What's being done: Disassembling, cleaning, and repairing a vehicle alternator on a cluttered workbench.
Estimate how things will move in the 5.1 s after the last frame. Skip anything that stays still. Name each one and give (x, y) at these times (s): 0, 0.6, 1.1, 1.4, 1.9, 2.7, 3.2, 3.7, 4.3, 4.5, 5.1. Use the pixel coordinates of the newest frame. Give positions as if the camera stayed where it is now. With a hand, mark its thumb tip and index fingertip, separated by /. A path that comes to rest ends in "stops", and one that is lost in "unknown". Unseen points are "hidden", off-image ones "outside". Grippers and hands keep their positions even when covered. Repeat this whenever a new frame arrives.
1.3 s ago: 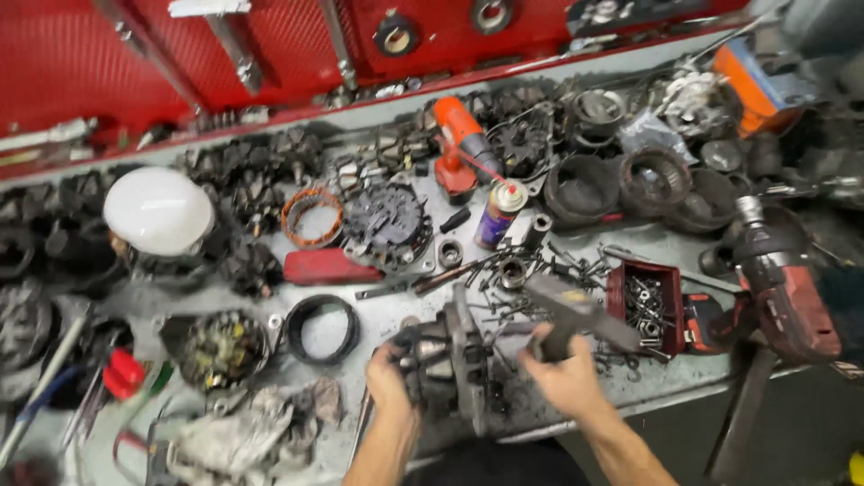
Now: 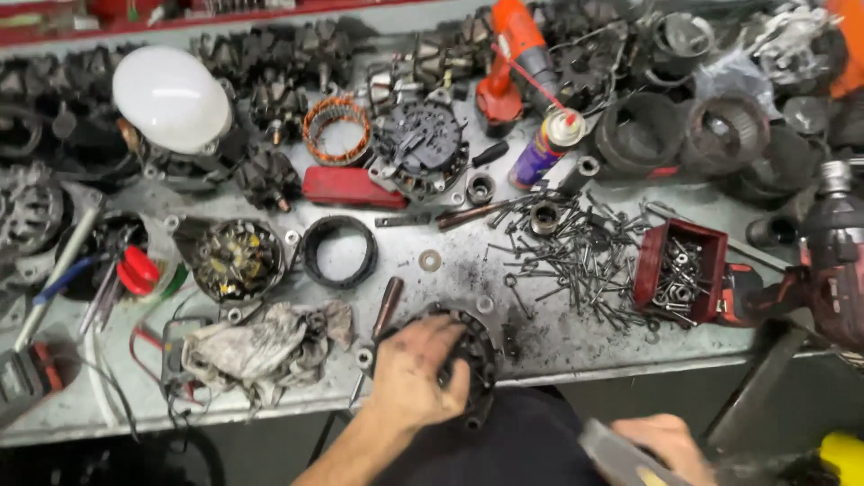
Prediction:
small hammer with dark handle: (635, 462) (703, 446) (704, 405) (618, 346) (561, 296) (575, 295) stops
claw-pole alternator rotor: (445, 364) (461, 383) (499, 404) (441, 365) (359, 405) (373, 417) (400, 406) (452, 376) (486, 352) (486, 348) (477, 347)
round vented alternator end housing: (467, 362) (487, 363) (432, 271) stops
small dark spacer ring: hidden hidden hidden hidden (467, 383) (497, 364) (562, 315) (607, 236) (607, 236) (607, 236) hidden
black alternator pulley: hidden hidden hidden (379, 335) (314, 394) hidden hidden hidden hidden hidden (436, 337)
left hand: (456, 363)/(455, 328) (478, 391)/(483, 349) (480, 382)/(497, 352) (397, 343)/(418, 305) (316, 395)/(320, 386) (335, 402)/(348, 393) (363, 393)/(375, 384) (421, 356)/(432, 356) (454, 326)/(455, 332) (457, 316)/(447, 326) (456, 326)/(435, 335)
right hand: (623, 458)/(611, 426) (637, 449)/(641, 429) (678, 448)/(679, 431) (624, 380)/(635, 381) (567, 325)/(591, 308) (494, 378)/(510, 339) (546, 334)/(567, 309) (552, 423)/(564, 388) outside/(490, 470) (499, 481)/(495, 462) (502, 399)/(507, 340)

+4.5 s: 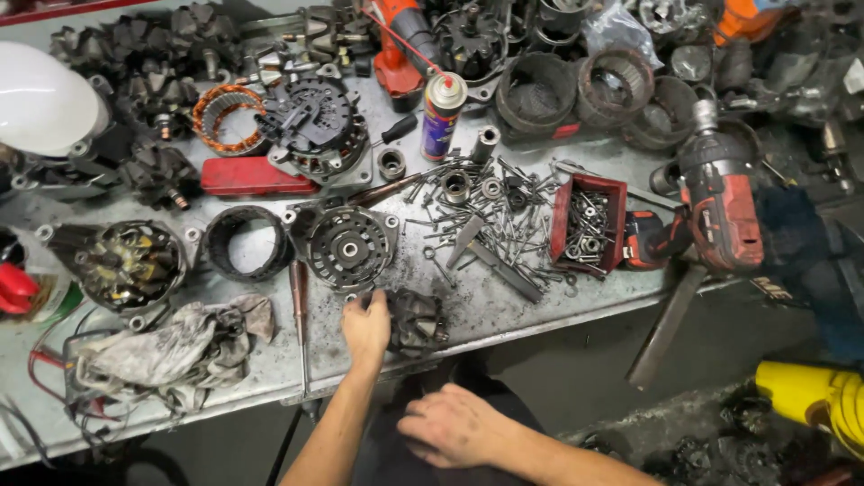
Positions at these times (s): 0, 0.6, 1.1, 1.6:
claw-pole alternator rotor: (412, 320) (393, 320) (401, 325) (505, 202)
black alternator pulley: hidden (352, 315) (296, 399) (250, 430)
left hand: (378, 292)/(373, 303) (367, 301)/(355, 313) (313, 390)/(309, 386) (273, 414)/(264, 406)
right hand: (417, 446)/(411, 429) (421, 367)/(420, 308) (421, 341)/(382, 295) (500, 232)/(509, 179)

